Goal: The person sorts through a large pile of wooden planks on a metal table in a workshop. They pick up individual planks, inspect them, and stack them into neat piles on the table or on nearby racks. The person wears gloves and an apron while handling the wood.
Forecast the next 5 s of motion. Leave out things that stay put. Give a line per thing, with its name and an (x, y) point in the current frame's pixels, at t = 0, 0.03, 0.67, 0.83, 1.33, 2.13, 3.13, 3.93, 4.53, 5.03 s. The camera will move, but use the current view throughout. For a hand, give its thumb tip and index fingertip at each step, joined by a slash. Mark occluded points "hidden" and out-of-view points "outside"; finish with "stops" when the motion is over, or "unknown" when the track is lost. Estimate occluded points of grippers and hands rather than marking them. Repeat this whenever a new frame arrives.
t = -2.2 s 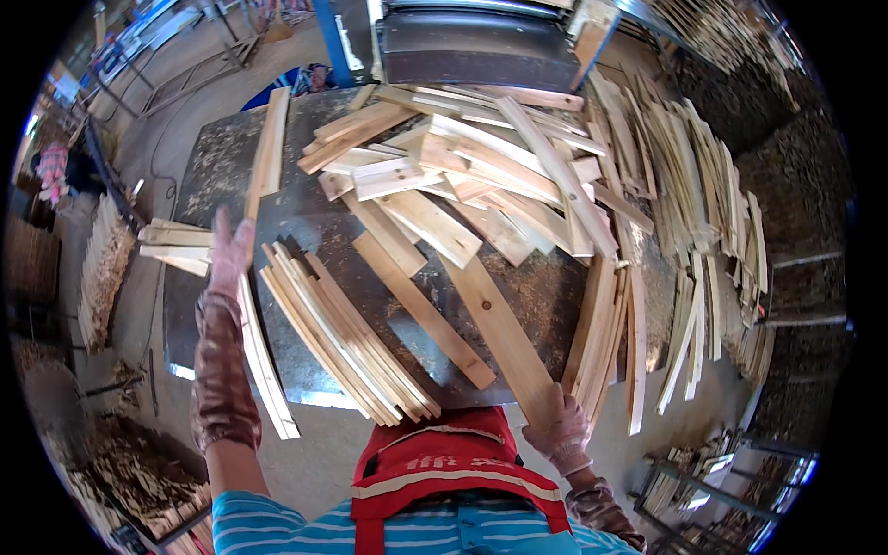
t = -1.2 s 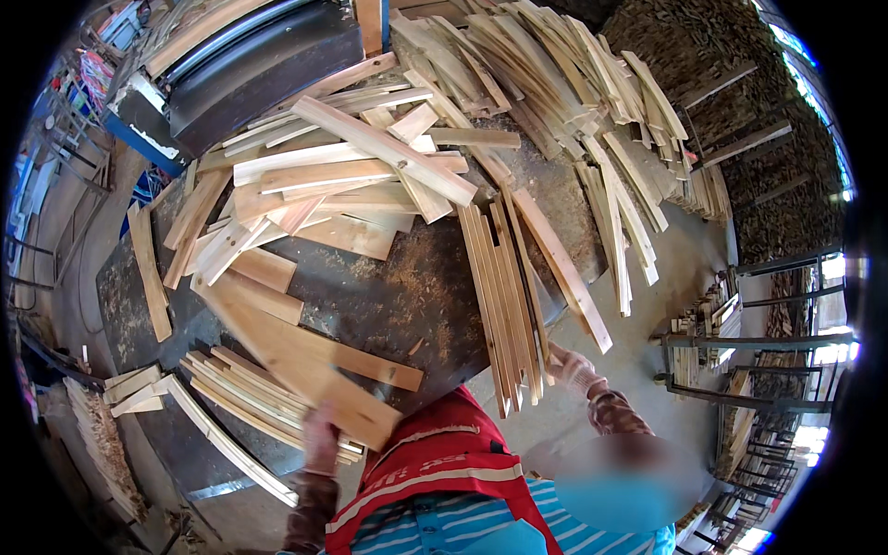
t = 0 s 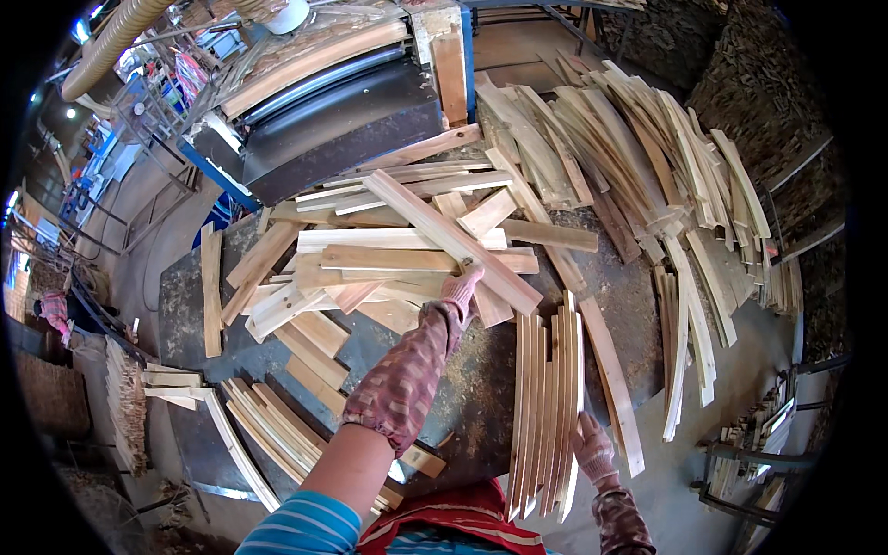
long pinkish plank with a dark knot: (452, 240) (454, 240) (416, 310) (341, 345) (219, 478) (204, 466) (204, 466) hidden hidden hidden
pale plank with a knot at one end: (486, 216) (486, 216) (486, 216) (486, 216) (500, 283) (443, 335) (375, 377) (365, 355) (398, 346) (413, 364)
light brown plank: (416, 259) (416, 259) (416, 259) (416, 259) (416, 259) (416, 259) (427, 257) (384, 322) (571, 468) (573, 535)
left hand: (479, 265)/(472, 274) (479, 266)/(473, 274) (436, 374)/(417, 349) (408, 410)/(408, 383) (265, 498)/(274, 494) (271, 436)/(265, 420) (374, 430)/(377, 416) (380, 425)/(377, 412) (428, 423)/(432, 403) (412, 450)/(412, 432)
right hand: (571, 433)/(582, 410) (571, 426)/(584, 403) (444, 408)/(468, 376) (397, 454)/(417, 417) (447, 375)/(481, 342) (415, 408)/(410, 399) (447, 266)/(455, 242) (364, 399)/(390, 360) (536, 477)/(577, 457) (584, 524)/(571, 520)

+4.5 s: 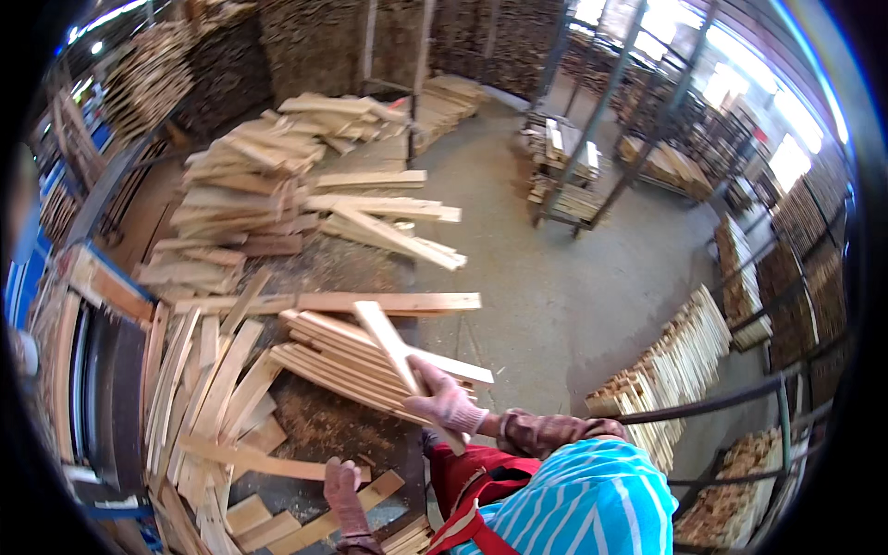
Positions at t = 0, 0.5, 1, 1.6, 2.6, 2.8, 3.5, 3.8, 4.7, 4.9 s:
light brown plank: (405, 369) (552, 361) (586, 345) (669, 241) (692, 213) (692, 205) (690, 181) (686, 161) hidden hidden
left hand: (344, 471)/(333, 461) (366, 493)/(358, 487) (494, 350)/(480, 350) (632, 241)/(622, 246) (676, 200)/(675, 206) (673, 184)/(673, 189) (649, 172)/(647, 176) (658, 167)/(659, 169) (685, 204)/(683, 208) (691, 228)/(692, 230)
right hand: (404, 401)/(411, 358) (528, 356)/(523, 367) (558, 360)/(554, 367) (648, 255)/(648, 267) (685, 239)/(684, 240) (686, 231)/(685, 232) (690, 200)/(689, 203) (685, 179)/(685, 181) (659, 201)/(657, 204) (649, 190)/(647, 191)

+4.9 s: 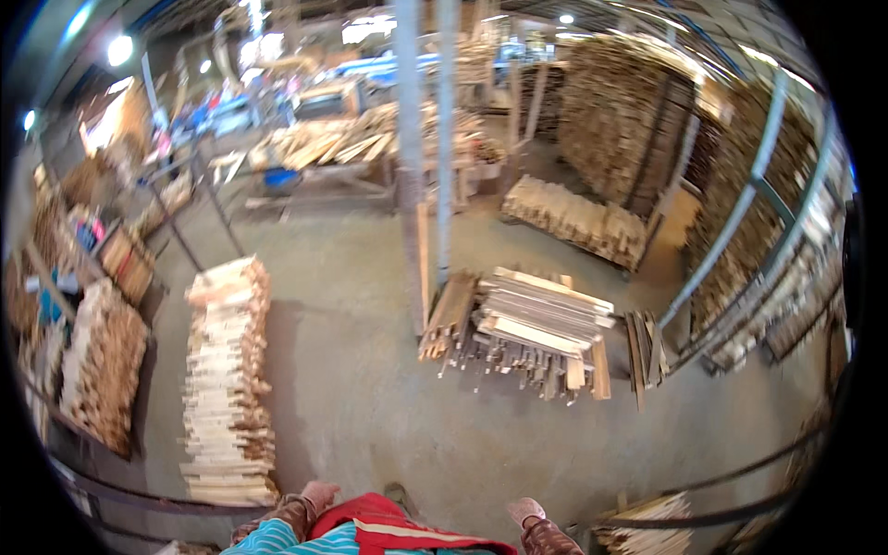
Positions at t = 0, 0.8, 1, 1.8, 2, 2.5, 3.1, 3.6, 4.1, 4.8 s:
left hand: (352, 490)/(347, 492) (300, 383)/(306, 387) (298, 387)/(303, 392) (290, 227)/(292, 229) (283, 247)/(285, 247) (262, 220)/(264, 223) (263, 168)/(264, 172) (286, 152)/(289, 156) (277, 157)/(280, 160) (288, 162)/(291, 166)
right hand: (520, 509)/(521, 508) (376, 343)/(379, 345) (363, 318)/(363, 319) (356, 235)/(359, 238) (328, 198)/(327, 199) (289, 169)/(291, 171) (294, 166)/(296, 166) (292, 158)/(290, 161) (297, 158)/(304, 153) (284, 154)/(292, 153)

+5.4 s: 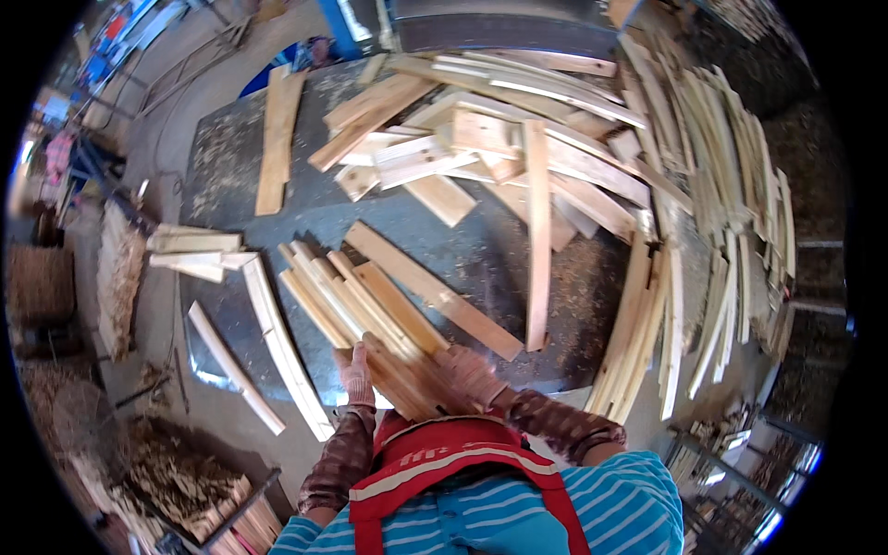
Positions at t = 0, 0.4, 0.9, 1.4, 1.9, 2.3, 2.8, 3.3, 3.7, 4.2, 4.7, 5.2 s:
pale plank with a knot at one end: (538, 233) (538, 233) (538, 233) (538, 233) (538, 233) (527, 236) (502, 252) (406, 284) (441, 304) (419, 287) (447, 288) (428, 314)
orange-brown plank: (405, 314) (414, 329) (414, 329) (411, 330) hidden hidden hidden hidden hidden hidden hidden hidden
brown plank: (433, 290) (416, 280) (415, 250) stops
wide tan plank: (441, 197) (441, 197) (439, 209) (524, 334) (652, 339) (655, 332) hidden hidden hidden hidden hidden hidden
pinkish wide plank: (592, 204) (592, 204) (592, 204) (592, 204) (592, 204) (592, 204) (567, 177) (626, 228) (664, 322) (652, 318) (642, 326) (642, 326)
small bunch of pinkish planks: (673, 330) (673, 330) (673, 330) (673, 330) (673, 330) (673, 330) (673, 330) (673, 330) (673, 330) (673, 330) (673, 330) (680, 347)
left hand: (359, 342)/(337, 345) (352, 339)/(335, 337) (394, 330)/(384, 305) (427, 328)/(414, 320) (483, 284)/(474, 269) (507, 253)/(513, 262) (479, 281)/(496, 261) (428, 304)/(419, 301) (458, 292)/(414, 301) (413, 287)/(406, 281) (432, 280)/(437, 272) (400, 288)/(409, 290)
right hand: (444, 357)/(441, 346) (429, 324)/(434, 312) (461, 248)/(469, 227) (567, 425)/(565, 392) (622, 418)/(630, 402) (634, 292)/(642, 275) (621, 206)/(625, 193) (696, 298)/(698, 272) (633, 410)/(652, 398) (639, 331)/(646, 330) (641, 332)/(660, 325) (670, 360)/(656, 357)

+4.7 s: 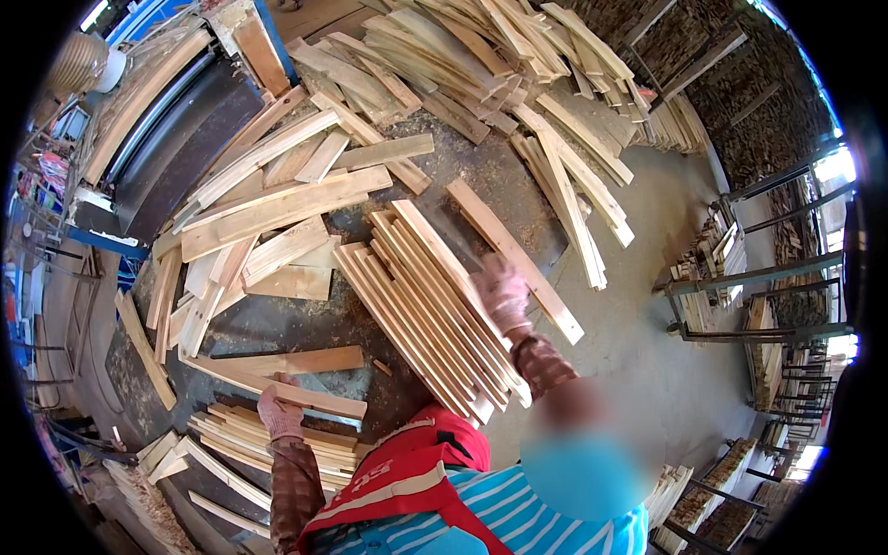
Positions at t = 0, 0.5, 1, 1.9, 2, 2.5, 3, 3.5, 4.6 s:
pale plank with a knot at one end: (272, 387) (262, 418) (300, 316) (240, 387) (238, 390) (287, 333) (459, 271) (492, 241) (391, 284)
small bunch of pinkish planks: (516, 258) (522, 266) (414, 274) (269, 355) (267, 357) (319, 334) (511, 244) (509, 220) (499, 233)
left hand: (273, 383)/(278, 373) (248, 408)/(260, 403) (321, 344)/(327, 335) (252, 395)/(269, 371) (251, 397)/(267, 372) (314, 367)/(308, 335) (446, 273)/(435, 254) (484, 249)/(480, 239) (397, 300)/(395, 281)
right hand: (477, 282)/(496, 258) (527, 283)/(514, 290) (453, 308)/(420, 317) (296, 378)/(291, 365) (294, 381)/(289, 366) (333, 412)/(345, 335) (497, 284)/(506, 246) (515, 269)/(525, 261) (509, 252)/(530, 228)

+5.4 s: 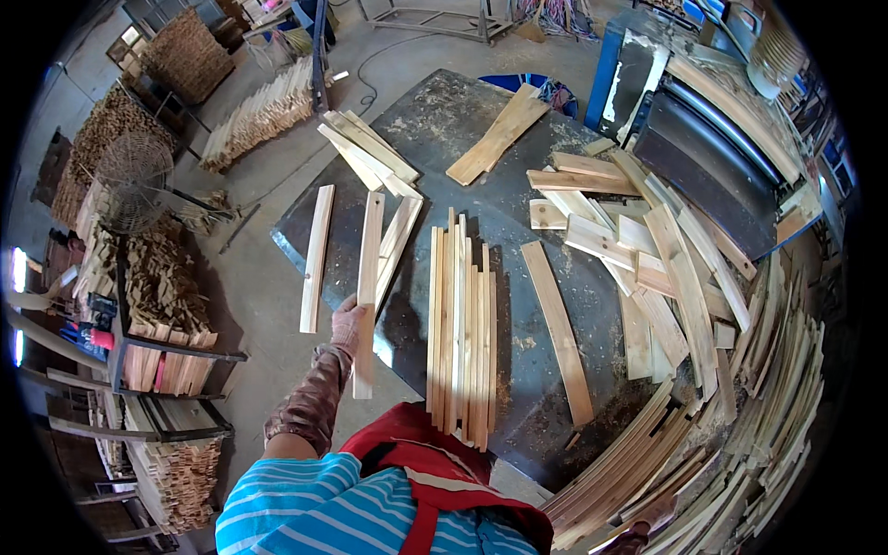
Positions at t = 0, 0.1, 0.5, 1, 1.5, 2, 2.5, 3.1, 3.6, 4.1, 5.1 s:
pale plank with a knot at one end: (368, 294) (363, 275) (346, 249) stops
bunch of long pale slats: (395, 250) (395, 250) (395, 250) (391, 261) (453, 241) (475, 249) (496, 240) (534, 226) (487, 126) (478, 125) (478, 125)
whitish knotty plank: (599, 241) (599, 241) (599, 241) (599, 241) (599, 241) (599, 241) (599, 241) (599, 241) (599, 241) (633, 243) (577, 336)
light pine plank: hidden hidden hidden hidden (657, 271) (657, 271) (657, 271) (657, 271) (657, 271) (661, 278) (622, 329)
left hand: (366, 304)/(368, 294) (361, 290)/(364, 282) (343, 269)/(343, 266) (394, 279)/(397, 268) (457, 227)/(458, 231) (468, 198)/(486, 205) (473, 182)/(519, 197) (517, 271)/(531, 263) (485, 136)/(485, 124) (620, 253)/(615, 231) (521, 363)/(522, 351)
right hand: (674, 491)/(677, 492) (673, 487)/(678, 485) (628, 452)/(635, 446) (606, 358)/(609, 347) (478, 349)/(474, 341) (489, 365)/(484, 348) (510, 368)/(508, 355) (536, 335)/(530, 317) (609, 314)/(601, 311) (650, 285)/(642, 289) (553, 352)/(585, 365)

